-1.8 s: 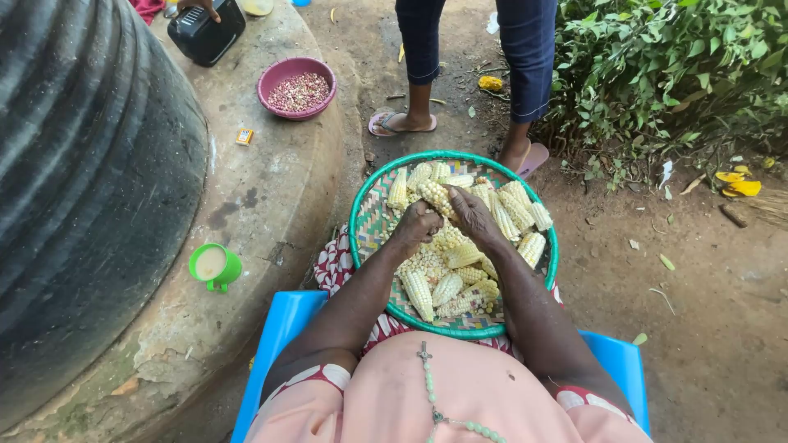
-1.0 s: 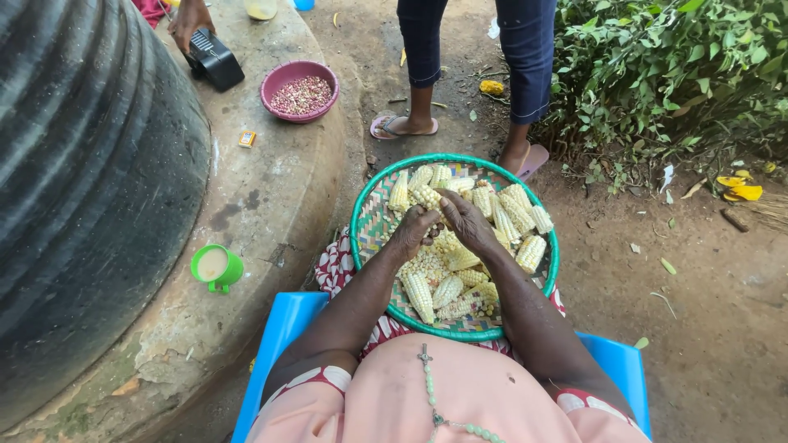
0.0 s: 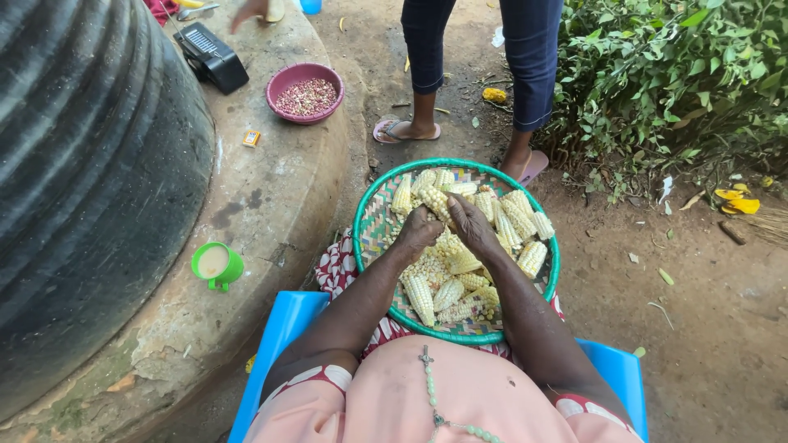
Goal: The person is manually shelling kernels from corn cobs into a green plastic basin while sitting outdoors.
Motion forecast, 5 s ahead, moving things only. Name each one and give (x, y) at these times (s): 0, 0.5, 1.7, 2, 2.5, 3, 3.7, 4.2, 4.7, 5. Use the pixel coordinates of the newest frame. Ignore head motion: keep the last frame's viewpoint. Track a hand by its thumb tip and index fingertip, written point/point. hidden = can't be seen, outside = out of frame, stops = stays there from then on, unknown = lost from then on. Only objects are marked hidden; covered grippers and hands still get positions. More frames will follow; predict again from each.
left hand: (436, 226)/(434, 217) (441, 214)/(438, 217) (437, 213)/(436, 217) (438, 209)/(442, 211) (432, 208)/(442, 214) (433, 214)/(443, 214) (433, 209)/(442, 209) (431, 204)/(443, 208) (428, 207)/(434, 211) (430, 213)/(439, 212)

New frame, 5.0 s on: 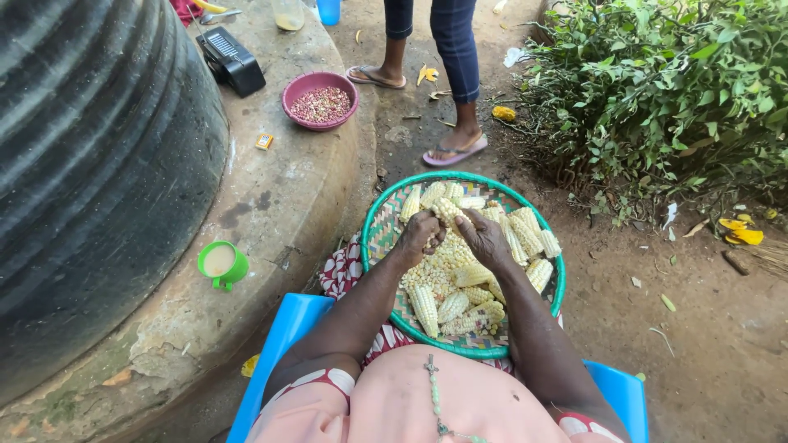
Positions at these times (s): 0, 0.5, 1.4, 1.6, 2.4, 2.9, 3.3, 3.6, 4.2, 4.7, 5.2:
left hand: (440, 224)/(448, 223) (435, 215)/(442, 219) (430, 216)/(435, 220) (429, 217)/(434, 220) (437, 214)/(440, 216) (438, 225)/(441, 220) (432, 206)/(435, 207) (428, 218)/(433, 219) (439, 213)/(440, 213) (439, 218)/(445, 214) (441, 216)/(448, 213)

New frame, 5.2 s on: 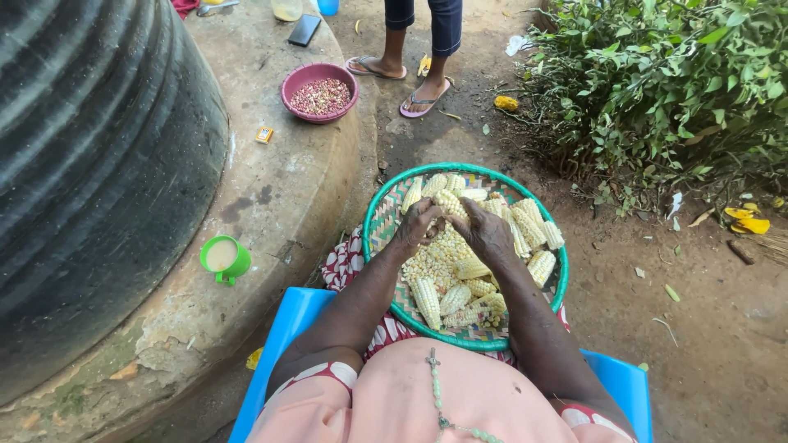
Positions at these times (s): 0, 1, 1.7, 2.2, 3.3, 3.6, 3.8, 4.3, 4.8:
right hand: (448, 216)/(459, 198) (439, 227)/(453, 204) (441, 229)/(456, 203) stops

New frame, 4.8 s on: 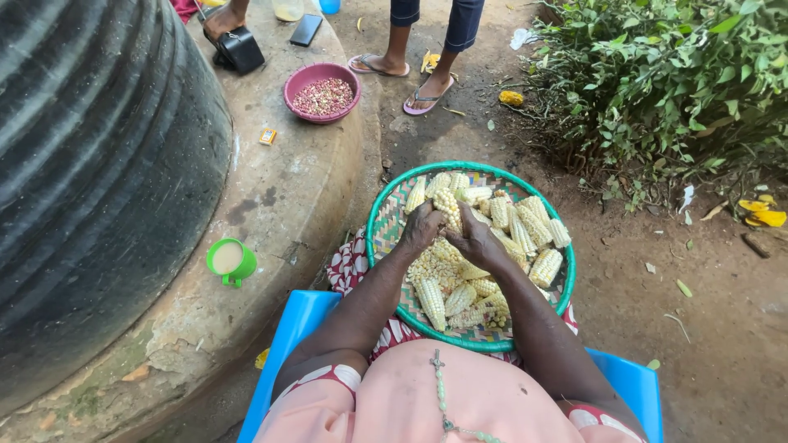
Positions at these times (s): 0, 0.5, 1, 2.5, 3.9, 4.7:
left hand: (438, 206)/(442, 202) (453, 216)/(456, 201) (447, 212)/(452, 211) (455, 214)/(454, 217) (450, 211)/(450, 215) (435, 208)/(440, 206)
right hand: (444, 231)/(453, 199) (446, 230)/(456, 199) (449, 234)/(457, 200) (448, 236)/(454, 199) (455, 224)/(470, 201) (450, 234)/(459, 205)

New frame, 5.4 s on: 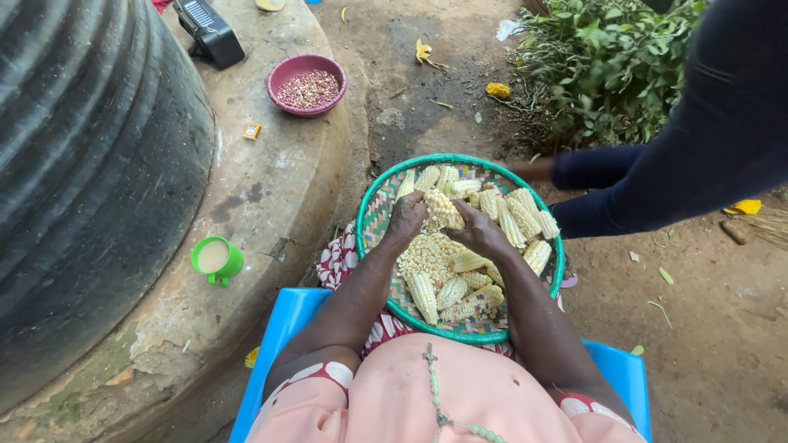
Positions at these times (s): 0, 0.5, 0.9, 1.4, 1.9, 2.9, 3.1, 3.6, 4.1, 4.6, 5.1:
left hand: (419, 201)/(426, 195) (430, 206)/(422, 192) (429, 212)/(425, 191) (433, 210)/(419, 189) (436, 208)/(418, 189) (441, 210)/(415, 192) (440, 213)/(425, 197) (442, 208)/(417, 192) (443, 212)/(414, 188) (443, 204)/(435, 184) (429, 192)/(418, 188)

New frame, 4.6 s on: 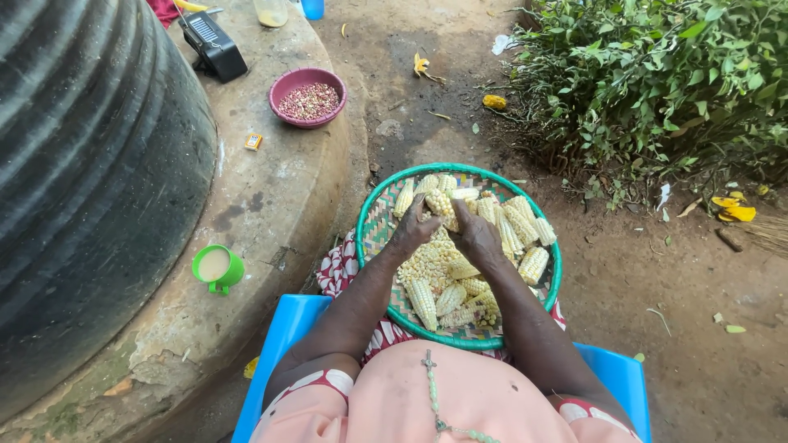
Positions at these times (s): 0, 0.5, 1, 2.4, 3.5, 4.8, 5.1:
left hand: (442, 211)/(434, 192) (428, 199)/(417, 196) (416, 207)/(430, 209) (424, 205)/(423, 199) (425, 207)/(421, 198) (426, 208)/(422, 198) (425, 214)/(432, 212)

